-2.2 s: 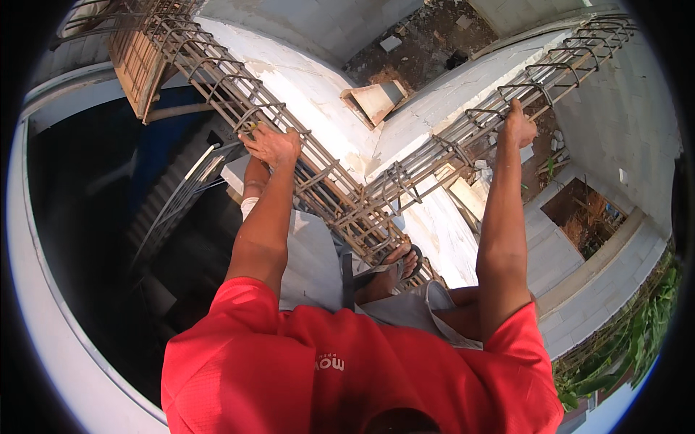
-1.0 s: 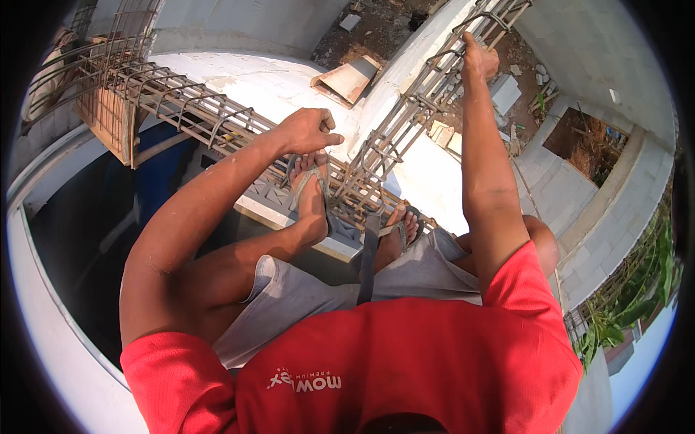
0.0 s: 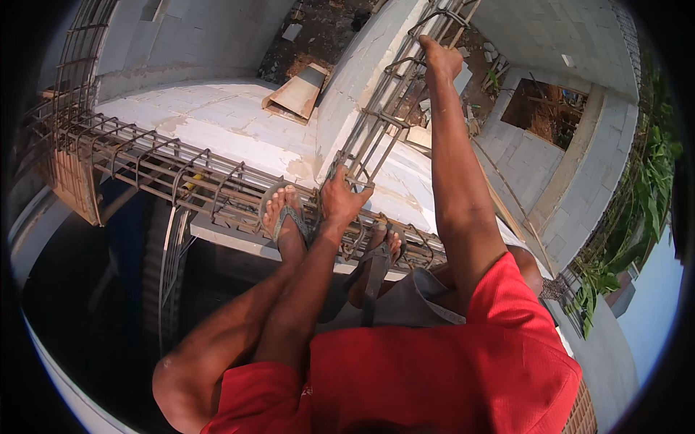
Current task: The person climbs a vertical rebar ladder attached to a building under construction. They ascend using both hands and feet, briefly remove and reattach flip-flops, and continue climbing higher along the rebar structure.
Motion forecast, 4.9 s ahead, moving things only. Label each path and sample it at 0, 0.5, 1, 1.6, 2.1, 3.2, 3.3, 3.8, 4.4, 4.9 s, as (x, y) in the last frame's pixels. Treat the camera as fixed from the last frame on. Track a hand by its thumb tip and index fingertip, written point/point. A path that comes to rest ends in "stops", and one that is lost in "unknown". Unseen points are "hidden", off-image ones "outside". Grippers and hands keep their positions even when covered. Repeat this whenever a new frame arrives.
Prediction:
long steel rebar cage: (410, 71) (413, 73) (407, 70) (415, 73) (419, 73) (426, 70) (420, 67) (421, 66) (412, 79) (424, 88)
left hand: (370, 192)/(344, 168) (373, 191)/(337, 165) (129, 156)/(106, 145) (141, 157)/(143, 175) (141, 155)/(146, 169) (143, 154)/(149, 172) (142, 154)/(147, 169) (143, 154)/(147, 168) (141, 158)/(143, 174) (141, 157)/(143, 168)
right hand: (422, 37)/(440, 49) (428, 33)/(439, 44) (419, 35)/(439, 47) (421, 43)/(438, 54) (434, 46)/(443, 56) (437, 44)/(451, 51) (436, 45)/(451, 52) (436, 41)/(445, 50) (436, 44)/(443, 46) (452, 43)/(458, 48)

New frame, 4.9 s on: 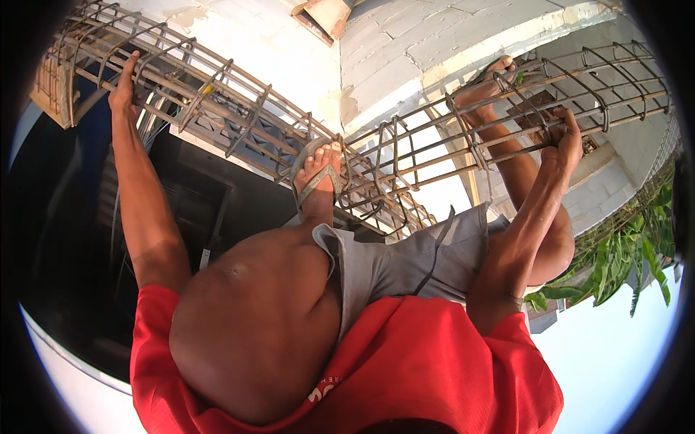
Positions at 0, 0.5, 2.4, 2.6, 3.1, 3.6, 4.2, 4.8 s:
long steel rebar cage: (510, 117) (497, 116) (499, 111) (482, 108) (478, 110) (480, 110) (484, 98) (492, 100)
left hand: (138, 55)/(136, 67) (134, 56)/(134, 66) (138, 56)/(139, 68) (137, 54)/(139, 61) (138, 50)/(140, 60) (137, 54)/(139, 70) (143, 50)/(145, 77) (140, 52)/(144, 83)
right hand: (561, 105)/(563, 115) (552, 90)/(552, 98) (544, 81)/(544, 88) (540, 76)/(543, 89) (541, 92)/(554, 112) (438, 134)/(493, 158) (435, 133)/(464, 142) (430, 135)/(462, 143)

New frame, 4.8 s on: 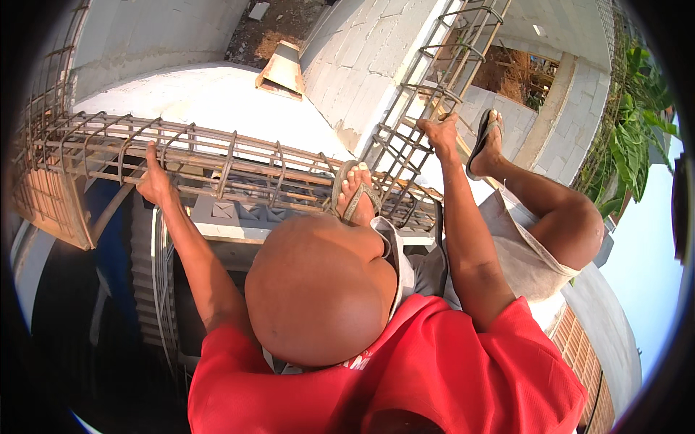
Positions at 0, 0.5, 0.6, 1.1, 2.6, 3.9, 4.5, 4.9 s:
long steel rebar cage: (447, 71) (435, 87) (436, 87) (431, 99) (434, 86) (436, 84) (440, 80) (441, 77)
left hand: (153, 142)/(164, 171) (146, 142)/(150, 158) (146, 141)/(150, 157) (139, 146)/(142, 164) (149, 148)/(142, 191) (262, 152)/(234, 189) stops
right hand: (419, 122)/(446, 117) (411, 122)/(435, 118) (408, 126)/(433, 121) (408, 131)/(433, 125) (419, 132)/(441, 126) (420, 119)/(436, 119) (419, 124)/(437, 120) (422, 127)/(436, 123)

